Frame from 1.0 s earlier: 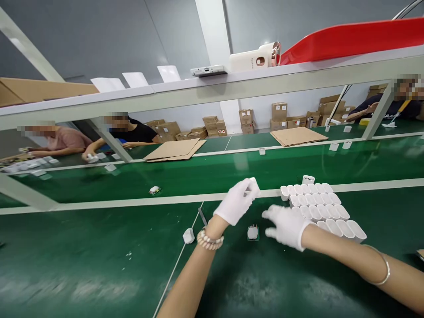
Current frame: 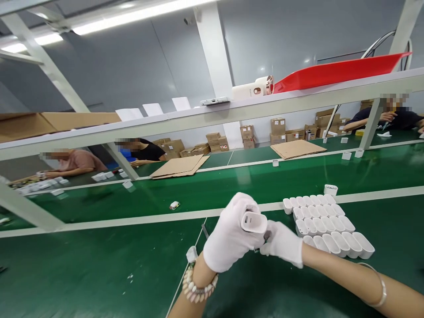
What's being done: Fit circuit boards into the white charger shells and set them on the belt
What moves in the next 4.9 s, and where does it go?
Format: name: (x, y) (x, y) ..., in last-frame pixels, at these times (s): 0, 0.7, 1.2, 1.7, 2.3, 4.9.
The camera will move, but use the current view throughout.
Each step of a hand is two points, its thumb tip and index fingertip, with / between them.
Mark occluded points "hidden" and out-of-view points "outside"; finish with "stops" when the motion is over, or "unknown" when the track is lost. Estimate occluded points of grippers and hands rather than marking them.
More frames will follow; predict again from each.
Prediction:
white charger shell: (254, 223) (272, 232) (274, 236) (279, 248) (284, 250) (393, 172)
green circuit board with white pad: (266, 236) (286, 233) (283, 239) (285, 251) (283, 253) hidden
white charger shell: (288, 206) (288, 206) (288, 206) hidden hidden (236, 205)
green circuit board with white pad: (174, 205) (174, 205) (174, 205) (174, 205) (174, 205) (252, 194)
left hand: (258, 220)/(257, 218) (270, 217)/(269, 192) (275, 223)/(265, 198) (290, 246)/(271, 196) (281, 258)/(270, 199) (235, 212)/(241, 187)
right hand: (260, 245)/(253, 234) (288, 247)/(285, 231) (290, 251)/(284, 251) (282, 277)/(282, 256) (284, 268)/(271, 221) (246, 189)/(245, 188)

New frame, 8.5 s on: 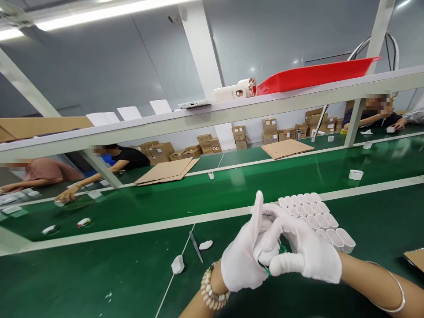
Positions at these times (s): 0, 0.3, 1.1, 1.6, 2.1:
white charger shell: (263, 253) (265, 255) (266, 252) (269, 249) (273, 252)
left hand: (283, 272)/(253, 195) (276, 271)/(259, 204) (277, 260)/(264, 198) (284, 265)/(267, 197) (289, 271)/(263, 197)
right hand: (267, 275)/(268, 256) (272, 286)/(247, 204) (268, 269)/(247, 233) (272, 240)/(269, 245) (270, 234)/(278, 243)

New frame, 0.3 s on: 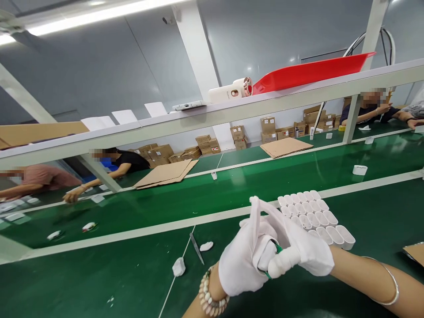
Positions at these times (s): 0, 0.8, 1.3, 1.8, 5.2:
white charger shell: (264, 254) (265, 252) (268, 249) (272, 252) (338, 183)
bunch of white charger shells: (313, 219) (313, 219) (313, 219) (313, 219) (264, 233)
left hand: (276, 270)/(257, 204) (277, 259)/(262, 198) (284, 264)/(265, 196) (288, 269)/(261, 196) (252, 295)/(273, 297)
right hand: (270, 285)/(245, 204) (266, 269)/(246, 233) (270, 240)/(268, 245) (269, 234)/(276, 243) (267, 193)/(266, 192)

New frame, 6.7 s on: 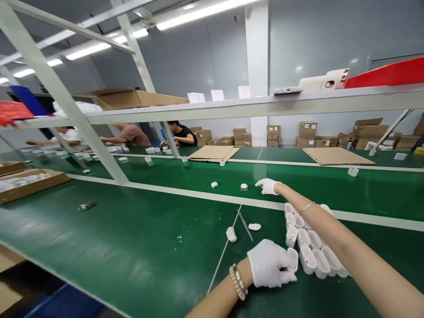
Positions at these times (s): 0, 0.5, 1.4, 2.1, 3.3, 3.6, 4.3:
white charger shell: (291, 260) (289, 257) (340, 228) (346, 227) (351, 250) (351, 256) (350, 253)
green circuit board with white pad: (244, 186) (269, 189) outside (411, 222) (405, 241) (404, 251) (407, 246)
left hand: (297, 276)/(294, 267) (294, 273)/(296, 269) (316, 229)/(344, 210) (322, 228)/(343, 215) (343, 259)/(347, 249) (346, 260)/(353, 255) (362, 269)/(359, 269)

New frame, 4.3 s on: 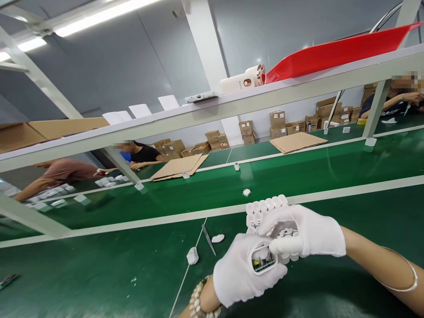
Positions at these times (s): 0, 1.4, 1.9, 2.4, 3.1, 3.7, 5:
white charger shell: (263, 258) (268, 264) (270, 257) (269, 221) (340, 196) outside outside
green circuit board with white pad: (263, 259) (268, 265) (270, 258) (269, 218) hidden hidden hidden
white charger shell: hidden hidden hidden hidden (250, 223) (241, 222) (253, 235)
green circuit board with white pad: (246, 193) (246, 193) (246, 193) (246, 193) (300, 183) (290, 172) (266, 237)
left hand: (283, 265)/(285, 263) (288, 273)/(287, 269) (293, 267)/(293, 257) (262, 229)/(261, 210) (247, 240)/(243, 252) (246, 227)/(239, 212) (250, 238)/(259, 219)
right hand: (268, 255)/(258, 241) (265, 254)/(264, 253) (263, 246)/(272, 254) (268, 221)/(266, 208) (299, 182)/(302, 178) (286, 176)/(286, 169) (280, 244)/(282, 261)

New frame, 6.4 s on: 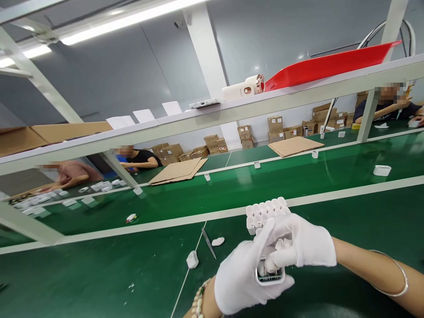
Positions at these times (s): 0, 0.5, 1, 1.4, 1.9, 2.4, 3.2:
white charger shell: (270, 272) (270, 276) (264, 240) (284, 182) (302, 185) (311, 184) (328, 182)
green circuit board with white pad: (270, 273) (270, 277) (264, 239) (285, 181) hidden hidden hidden
left hand: (284, 276)/(286, 243) (283, 273)/(287, 238) (271, 247)/(259, 199) (240, 235)/(245, 215) unknown
right hand: (264, 269)/(260, 265) (268, 268)/(248, 263) (261, 257)/(253, 246) (279, 186)/(278, 179) (297, 186)/(300, 181) (295, 187)/(297, 177) (294, 190)/(295, 181)

